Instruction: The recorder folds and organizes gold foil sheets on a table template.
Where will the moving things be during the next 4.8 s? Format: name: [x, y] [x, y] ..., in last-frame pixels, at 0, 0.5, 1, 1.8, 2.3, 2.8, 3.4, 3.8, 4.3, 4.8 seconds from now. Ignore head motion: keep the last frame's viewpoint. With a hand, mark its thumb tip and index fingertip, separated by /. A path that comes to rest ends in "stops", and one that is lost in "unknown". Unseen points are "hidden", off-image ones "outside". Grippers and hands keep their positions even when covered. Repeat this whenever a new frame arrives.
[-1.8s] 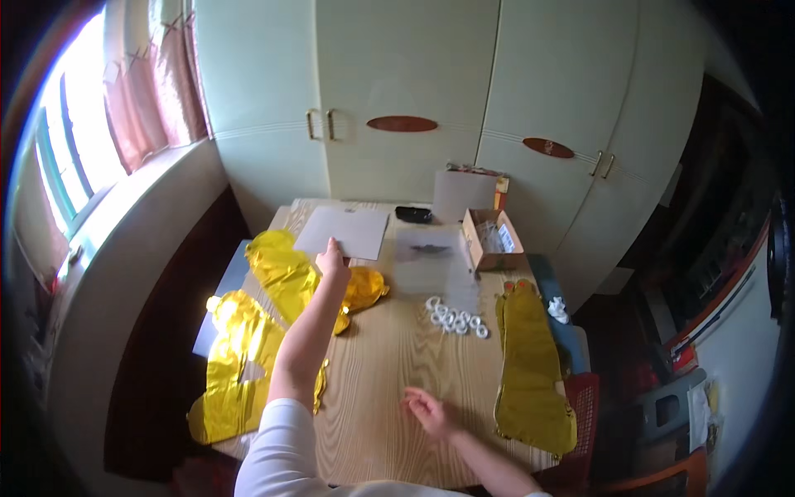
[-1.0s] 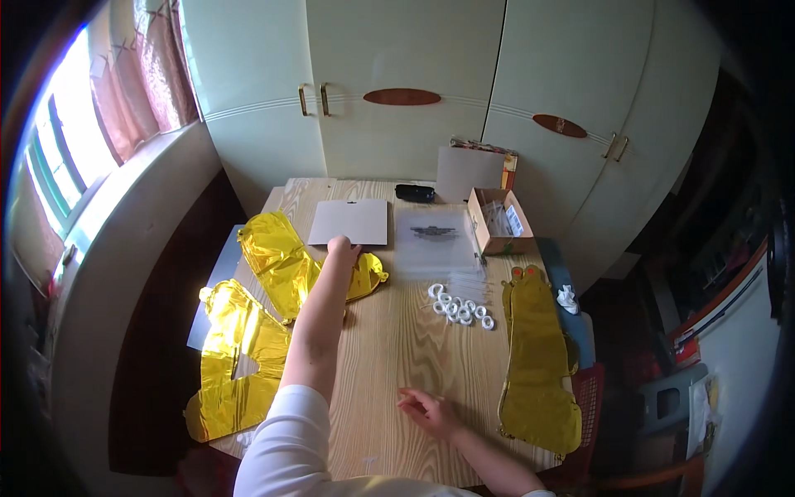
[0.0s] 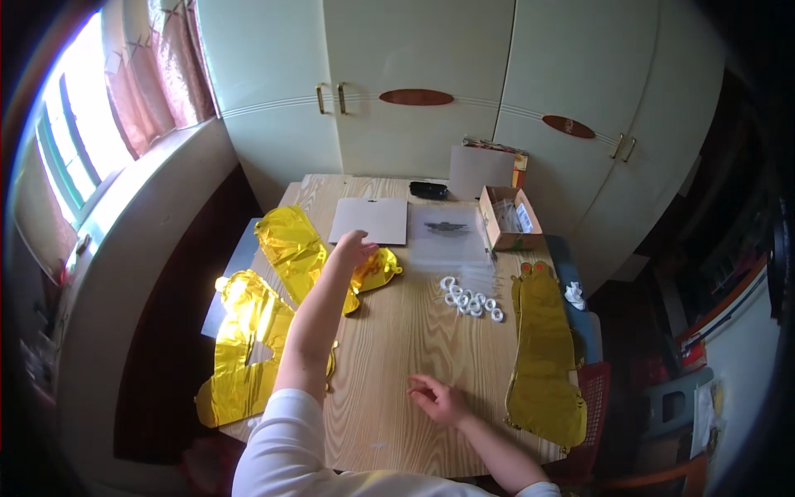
gold foil letter A balloon: [255, 339] [255, 339] [255, 341] [256, 342] [198, 328] [152, 281] [188, 352] [317, 389] [256, 316] [124, 334]
left hand: [363, 233]/[365, 236] [306, 404]/[306, 392] [294, 395]/[289, 383] [256, 368]/[255, 364] [151, 321]/[154, 333] [106, 269]/[107, 280] [225, 335]/[216, 328] [309, 334]/[295, 336] [175, 286]/[176, 287] [47, 357]/[47, 343]
right hand: [412, 395]/[410, 377] [414, 380]/[410, 369] [321, 370]/[326, 345] [314, 369]/[312, 344] [306, 380]/[307, 349] [302, 382]/[306, 347] [321, 485]/[296, 472] unknown

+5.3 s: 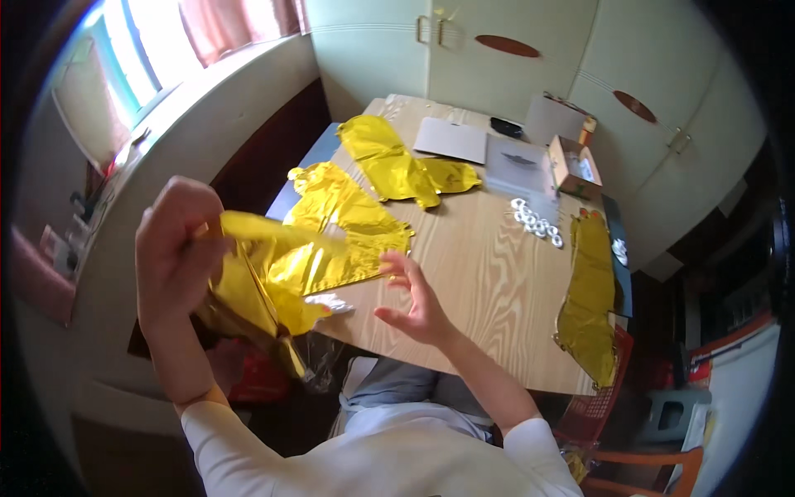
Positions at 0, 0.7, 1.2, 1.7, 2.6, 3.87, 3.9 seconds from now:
gold foil letter A balloon: [261, 280] [466, 262] [502, 260] [516, 256] stops
left hand: [212, 224]/[209, 210] [410, 201]/[403, 204] [458, 245]/[454, 217] [471, 293]/[476, 256] [472, 205]/[475, 188] [441, 219]/[453, 190] [433, 222]/[445, 193]
right hand: [373, 314]/[387, 253] [511, 285]/[512, 295] [522, 299]/[537, 276] [501, 304]/[510, 278] unknown

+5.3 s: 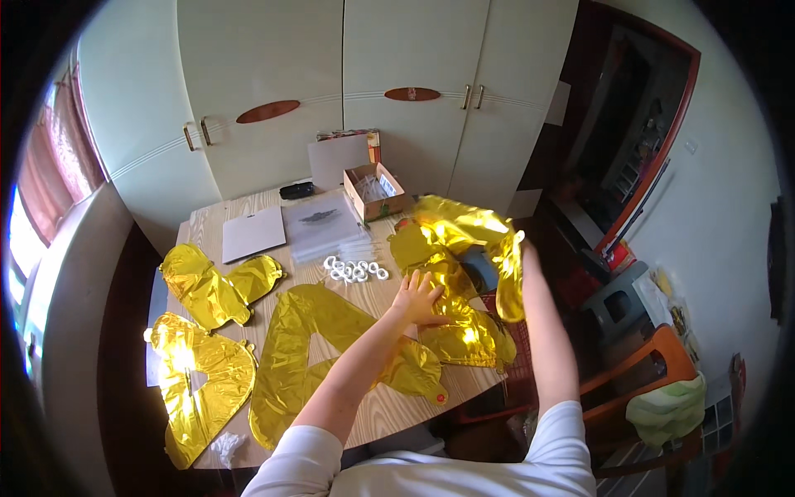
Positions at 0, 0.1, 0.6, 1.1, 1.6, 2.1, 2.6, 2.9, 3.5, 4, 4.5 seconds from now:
long gold foil balloon with red valve: [478, 236] [511, 230] [580, 184] [422, 356] [405, 379] [362, 353] [357, 354] stops
left hand: [447, 321]/[438, 286] [452, 323]/[446, 285] [442, 299]/[437, 274] [368, 286]/[385, 295] [374, 365]/[367, 335] [294, 326]/[294, 307] [297, 326]/[288, 306] [331, 353]/[315, 321] [328, 354]/[316, 320] unknown
right hand: [514, 229]/[505, 231] [541, 210]/[531, 209] [606, 180]/[595, 177] [389, 410]/[385, 406] [370, 451]/[369, 447] [345, 415]/[345, 404] [367, 383]/[361, 360] [387, 364]/[382, 341] [391, 359]/[384, 332] stops

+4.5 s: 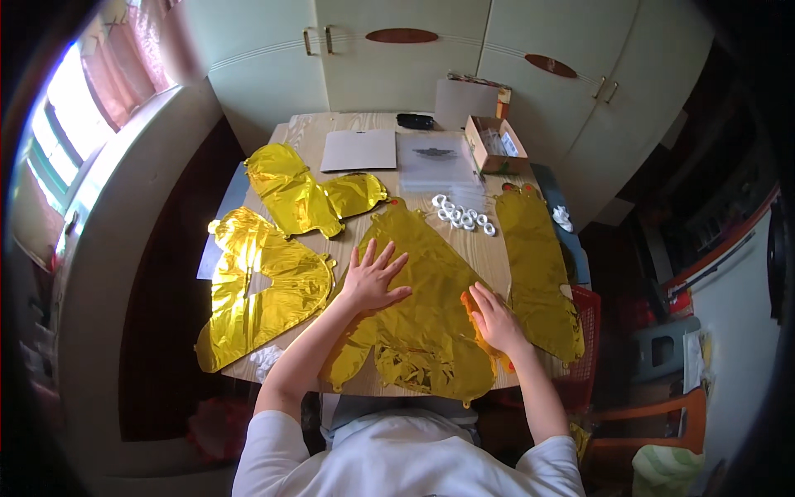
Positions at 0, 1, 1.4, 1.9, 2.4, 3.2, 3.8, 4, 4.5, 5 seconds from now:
gold foil letter Y balloon: [307, 199] [300, 191] [299, 188] [301, 188] [296, 191] [359, 239] [433, 301] [438, 304] [422, 308] [424, 311]
left hand: [410, 291]/[404, 253] [308, 230]/[305, 220] [303, 226]/[299, 224] [293, 220]/[296, 211] [293, 234]/[294, 225] [307, 224]/[334, 233] [391, 286]/[383, 255] [392, 282]/[373, 244] [387, 290]/[385, 243] [377, 289]/[389, 247]
right hand: [474, 315]/[474, 287] [320, 224]/[324, 224] [315, 215]/[317, 216] [315, 229]/[318, 225] [307, 212]/[310, 210] [389, 304]/[387, 299] [422, 380]/[397, 368] [415, 394]/[401, 376] [457, 300]/[452, 279] [456, 290]/[449, 273]

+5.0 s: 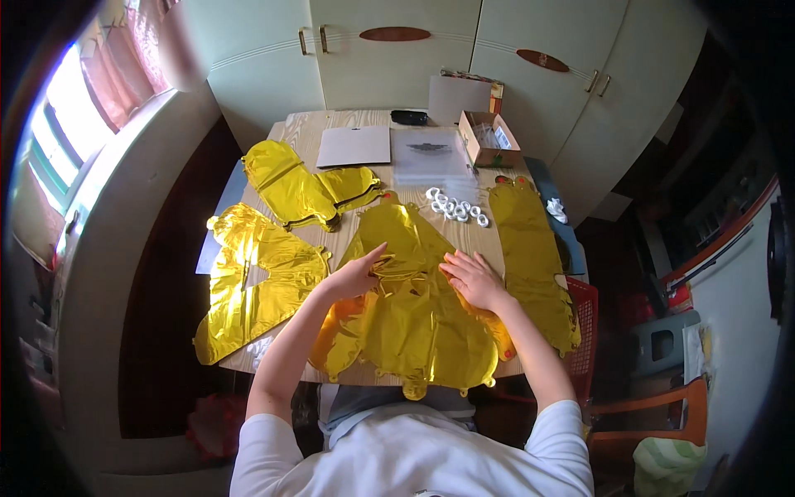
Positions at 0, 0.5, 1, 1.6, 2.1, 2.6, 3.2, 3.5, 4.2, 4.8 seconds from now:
left hand: [372, 280]/[383, 239] [378, 278]/[374, 249] [378, 293]/[362, 259] [425, 304]/[421, 259] stops
right hand: [450, 281]/[443, 264] [448, 277]/[440, 262] [450, 277]/[441, 263] [451, 278]/[442, 263] [420, 276]/[412, 255] [394, 228]/[389, 208] [380, 259]/[367, 249] [398, 211]/[394, 195] [443, 273]/[454, 273] [452, 261]/[458, 255]

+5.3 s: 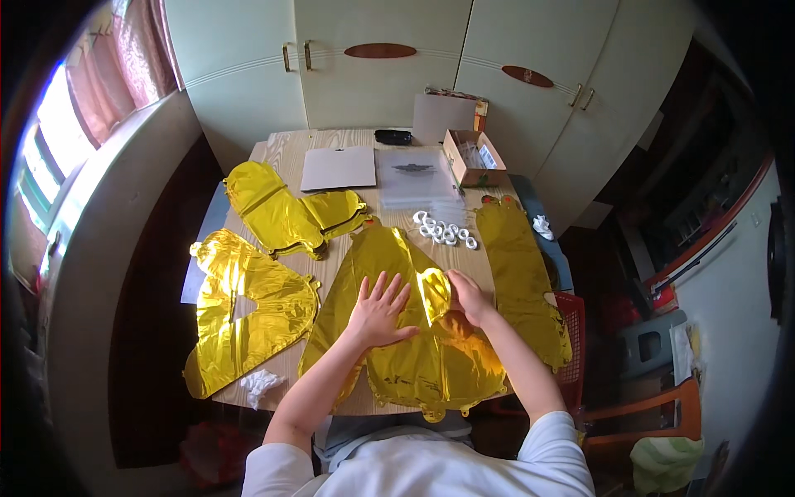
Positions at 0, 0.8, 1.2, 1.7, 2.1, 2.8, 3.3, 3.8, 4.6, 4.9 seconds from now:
gold foil letter Y balloon: [422, 321] [417, 324] [418, 326] [419, 330] [419, 335] [419, 335] [422, 336] [416, 337] [400, 339] [400, 338]
left hand: [417, 329]/[407, 283] [406, 322]/[406, 290] [406, 321]/[406, 290] [410, 317]/[422, 301] [415, 319]/[420, 287] [419, 330]/[425, 293] unknown
right hand: [449, 273]/[439, 271] [420, 321]/[413, 293] [416, 320]/[411, 277] [419, 328]/[410, 272] [419, 335]/[417, 275] [453, 399]/[460, 364] [489, 379]/[507, 369] [421, 392]/[424, 388] [386, 409]/[382, 395] [435, 382]/[429, 361]

